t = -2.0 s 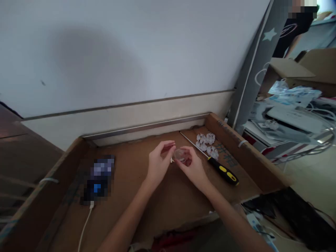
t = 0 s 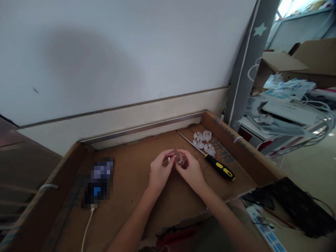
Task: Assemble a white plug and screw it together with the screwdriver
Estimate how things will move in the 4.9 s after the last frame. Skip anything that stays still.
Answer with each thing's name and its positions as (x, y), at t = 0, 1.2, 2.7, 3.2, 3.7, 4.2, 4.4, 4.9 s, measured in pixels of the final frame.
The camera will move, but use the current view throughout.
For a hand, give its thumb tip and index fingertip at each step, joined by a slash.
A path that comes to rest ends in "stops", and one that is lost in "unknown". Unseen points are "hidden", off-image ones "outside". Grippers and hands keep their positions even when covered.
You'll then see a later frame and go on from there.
brass plug pin: hidden (169, 158) (171, 157) (156, 154) (172, 156) (173, 155) hidden hidden
left hand: (174, 158)/(174, 151) (97, 166)/(92, 160) (167, 154)/(173, 154) (156, 153)/(157, 153) (169, 158)/(169, 156) (169, 159)/(173, 156) (169, 159)/(174, 156) (167, 160)/(175, 152)

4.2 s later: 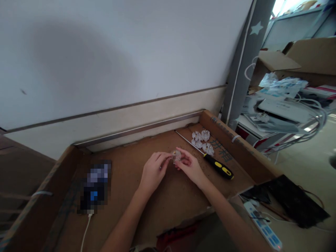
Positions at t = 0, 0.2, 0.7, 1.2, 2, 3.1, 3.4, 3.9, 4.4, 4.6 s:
brass plug pin: hidden hidden hidden (168, 155) (175, 158) hidden hidden hidden hidden hidden
left hand: (169, 160)/(173, 157) (168, 161)/(173, 157) (167, 161)/(174, 153) (165, 159)/(166, 158) (172, 161)/(174, 157) (169, 158)/(169, 150) (171, 158)/(171, 153) (173, 162)/(177, 156) (99, 176)/(90, 172) (100, 176)/(90, 170)
right hand: (175, 162)/(176, 149) (175, 162)/(176, 149) (175, 161)/(176, 149) (177, 158)/(180, 146) (176, 163)/(175, 150) (175, 162)/(174, 149) (173, 166)/(171, 151) (183, 157)/(178, 154) (187, 153)/(180, 150) (186, 153)/(180, 150)

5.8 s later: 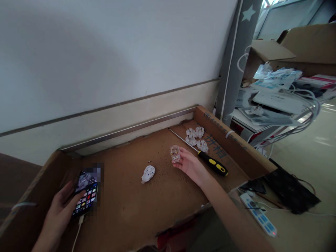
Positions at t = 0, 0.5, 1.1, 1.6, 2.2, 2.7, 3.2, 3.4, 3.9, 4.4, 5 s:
clear plastic plug base: (175, 154) (175, 154) (172, 156) (174, 154) (168, 159) (166, 160) (167, 161) (166, 160) (165, 161) stops
white plug cover: (149, 174) (149, 174) (147, 177) (166, 168) (159, 159) (161, 162) (160, 160) (159, 159) (159, 158) (161, 158) (162, 158)
left hand: (83, 188)/(73, 182) (82, 180)/(73, 178) (150, 181)/(152, 166) (168, 179)/(167, 165) (163, 166)/(161, 149) (165, 168)/(164, 151) (164, 160)/(164, 152) (161, 159)/(163, 150) (163, 161)/(164, 150) (164, 163)/(165, 154) (163, 162)/(166, 156)
right hand: (179, 153)/(175, 148) (179, 153)/(175, 148) (175, 156)/(173, 151) (177, 152)/(174, 150) (172, 160)/(167, 153) (171, 162)/(165, 154) (171, 162)/(166, 156) (171, 161)/(167, 154) (169, 164)/(165, 157) (170, 161)/(167, 155) (169, 161)/(168, 156)

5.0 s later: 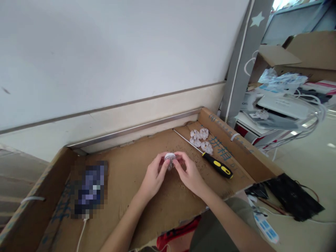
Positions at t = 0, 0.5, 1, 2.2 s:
left hand: (169, 161)/(171, 155) (169, 170)/(170, 154) (81, 191)/(73, 180) (148, 178)/(146, 164)

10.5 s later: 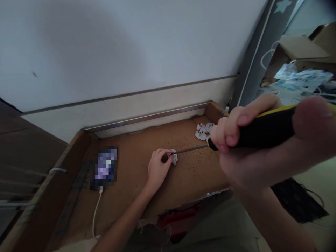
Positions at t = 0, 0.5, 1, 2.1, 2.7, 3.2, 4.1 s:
black and yellow screwdriver: (247, 133) (218, 114) (221, 108) stops
left hand: (172, 155)/(173, 154) (172, 156)/(172, 152) (97, 170)/(86, 162) (101, 168)/(91, 159) (155, 159)/(153, 147) unknown

